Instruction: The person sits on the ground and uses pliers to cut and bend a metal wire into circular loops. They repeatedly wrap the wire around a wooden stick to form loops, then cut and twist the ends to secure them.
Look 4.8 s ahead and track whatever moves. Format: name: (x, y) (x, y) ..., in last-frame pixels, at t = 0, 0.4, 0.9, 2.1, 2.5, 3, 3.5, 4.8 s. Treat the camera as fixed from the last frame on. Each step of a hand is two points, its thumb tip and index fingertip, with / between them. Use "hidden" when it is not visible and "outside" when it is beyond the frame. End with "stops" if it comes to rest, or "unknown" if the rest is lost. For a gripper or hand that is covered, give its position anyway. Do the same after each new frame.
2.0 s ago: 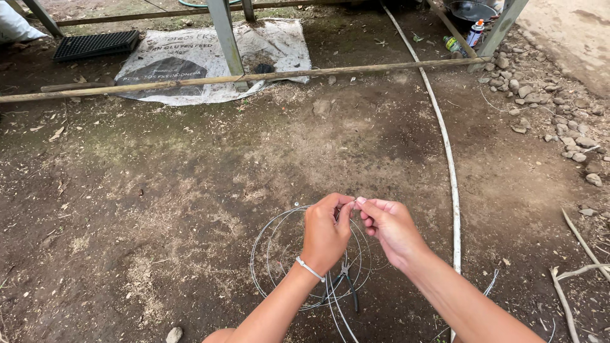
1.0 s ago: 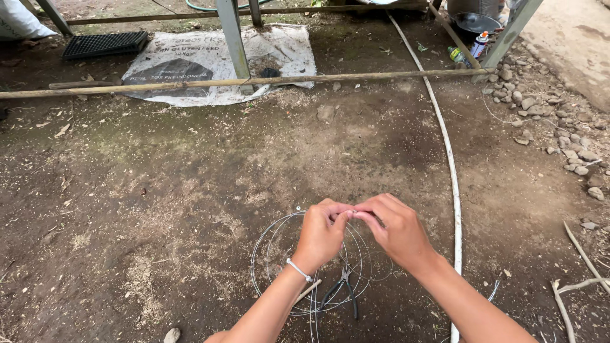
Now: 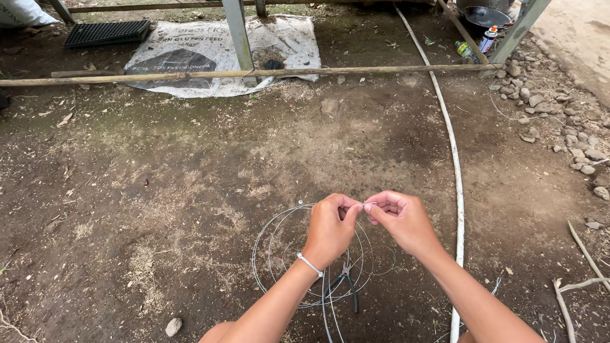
black and teal pliers: (346, 281) (346, 281) (346, 281) (346, 281) (346, 281) (344, 280) (335, 278) (375, 227)
short length of metal wire: (326, 284) (334, 287) (317, 285) (319, 291) (317, 277) (304, 267) (300, 270) (318, 283)
left hand: (359, 207)/(358, 207) (366, 212)/(364, 210) (362, 206)/(363, 211) (354, 199)/(351, 201) (331, 184)/(329, 190) (326, 185)/(324, 189) (323, 184)/(320, 187) (336, 195)/(332, 197)
right hand: (367, 208)/(364, 206) (374, 203)/(369, 207) (371, 205)/(368, 201) (362, 196)/(360, 196) (373, 252)/(382, 264) (346, 293)/(360, 286) (341, 286)/(344, 283) (376, 239)/(384, 224)

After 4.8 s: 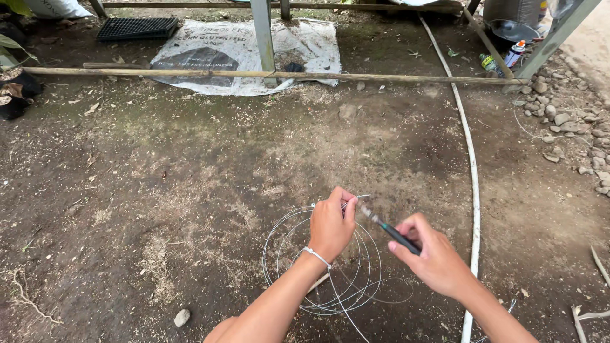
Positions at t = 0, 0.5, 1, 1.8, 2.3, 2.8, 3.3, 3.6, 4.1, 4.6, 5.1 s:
black and teal pliers: (391, 232) (400, 221) (396, 222) (397, 226) (391, 224) (392, 223) (391, 224) (391, 224) (390, 225) (390, 224) (406, 204)
short length of metal wire: (332, 281) (320, 293) (319, 292) (316, 289) (311, 288) (311, 289) (311, 290) (311, 288) (310, 288) (310, 291) (345, 265)
left hand: (355, 198)/(351, 200) (360, 205)/(353, 205) (363, 207)/(355, 207) (364, 209)/(357, 210) (359, 208)/(352, 210) (358, 209)/(351, 209) (359, 209)/(352, 210) (359, 211)/(353, 211) (360, 211)/(353, 212) (360, 210)/(354, 210) (350, 193)/(353, 194)
right hand: (391, 243)/(399, 230) (400, 239)/(419, 215) (398, 239)/(414, 218) (398, 241)/(418, 229) (391, 238)/(409, 226) (392, 238)/(401, 217) (390, 238)/(401, 218) (390, 237)/(398, 216) (388, 236)/(403, 227) (389, 233)/(405, 228) (384, 217)/(388, 217)

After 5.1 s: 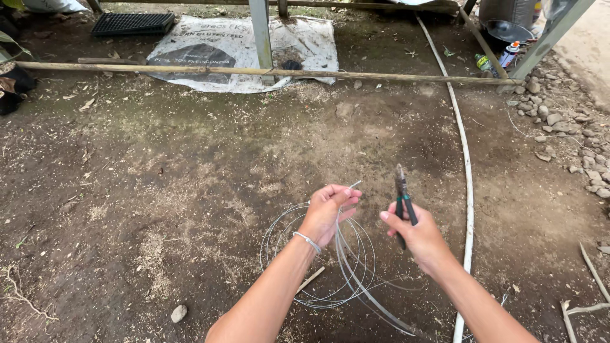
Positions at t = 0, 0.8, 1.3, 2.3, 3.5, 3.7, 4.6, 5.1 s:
black and teal pliers: (403, 201) (361, 188) (341, 200) (348, 203) (354, 210) (367, 202) (376, 205) (361, 213)
short length of metal wire: (343, 262) (366, 249) (333, 209) (336, 213) (335, 218) (349, 209) (362, 217) hidden
left hand: (348, 190)/(351, 192) (346, 183)/(352, 188) (302, 166)/(307, 170) (287, 159)/(302, 165) (257, 172)/(267, 173) (322, 193)/(319, 173) (348, 220)/(362, 214) (342, 212)/(355, 207)
right hand: (381, 214)/(385, 214) (348, 198)/(346, 200) (337, 210)/(338, 216) (343, 221)/(347, 228) (353, 227)/(355, 231) (360, 218)/(362, 223) (366, 216)/(368, 222) (368, 216)/(368, 209)

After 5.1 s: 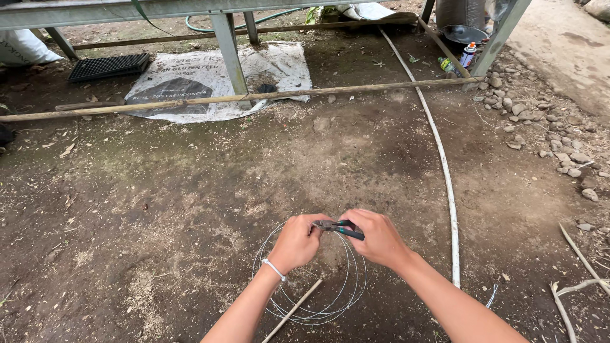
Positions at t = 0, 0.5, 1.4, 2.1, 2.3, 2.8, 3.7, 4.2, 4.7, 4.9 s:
short length of metal wire: hidden hidden (339, 191) (338, 196) (337, 197) (337, 198) (320, 206) (322, 207) stops
left hand: (319, 228)/(332, 222) (329, 230)/(329, 230) (314, 205)/(320, 211) (317, 208)/(322, 212) (317, 209)/(323, 212) (317, 210)/(323, 212) (318, 209)/(324, 214) (320, 210)/(329, 218) stops
right hand: (345, 229)/(344, 222) (344, 229)/(345, 224) (343, 233)/(353, 243) (343, 233)/(353, 246) (342, 233)/(352, 247) (342, 233)/(354, 247) stops

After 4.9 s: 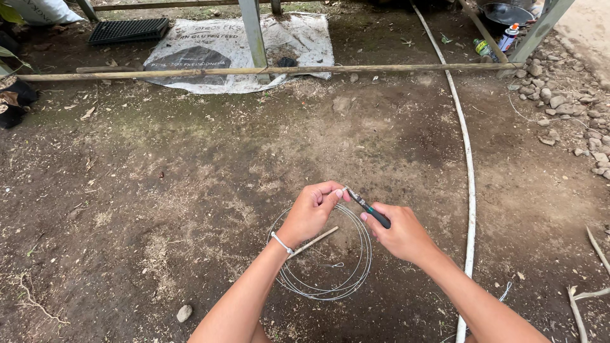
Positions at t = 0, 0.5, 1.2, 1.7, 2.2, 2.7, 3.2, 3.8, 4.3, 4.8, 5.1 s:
black and teal pliers: (368, 209) (371, 203) (370, 211) (368, 215) (368, 205) (368, 201) (486, 211) outside outside (390, 289) (396, 292)
thin wooden stick: (309, 245) (309, 245) (309, 245) (309, 245) (309, 245) (309, 245) (309, 245) (309, 245) (309, 245) (309, 245) (296, 206)
short length of metal wire: (343, 190) (343, 190) (344, 189) (342, 196) (353, 227) (355, 176) (479, 176) (506, 332) (480, 296) stops
left hand: (342, 194)/(348, 202) (341, 193)/(347, 201) (340, 192)/(347, 200) (335, 196)/(337, 208) (335, 187)/(340, 194) (384, 240)/(387, 237) (341, 199)/(340, 176) (278, 206)/(274, 198) (252, 247)/(248, 238) (277, 251)/(279, 240) (277, 248)/(277, 246)
right hand: (364, 215)/(373, 226) (362, 211)/(371, 227) (361, 218)/(374, 228) (358, 222)/(370, 230) (357, 219)/(359, 230) (361, 213)/(351, 216) (472, 220)/(468, 227) outside outside (382, 287)/(397, 276) (355, 280)/(360, 288)

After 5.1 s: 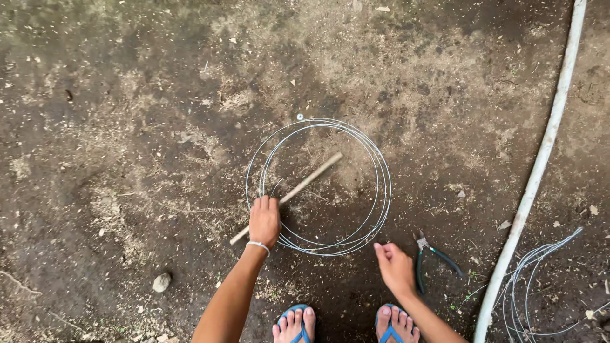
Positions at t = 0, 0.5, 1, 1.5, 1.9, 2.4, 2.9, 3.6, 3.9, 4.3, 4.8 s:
thin wooden stick: (287, 197) (263, 174) hidden hidden hidden hidden hidden hidden hidden hidden hidden
coil of metal wire: (318, 187) (321, 183) (325, 191) (307, 334) (304, 307) (319, 275) (316, 287) (319, 312) (320, 313) (318, 326) (316, 334)
left hand: (272, 208)/(273, 204) (263, 214)/(260, 214) (271, 181)/(280, 174) outside outside outside outside outside outside outside outside
right hand: (376, 245)/(381, 251) (378, 231)/(379, 230) (386, 305)/(380, 304) outside outside outside/(522, 319) outside/(447, 336) outside outside outside outside

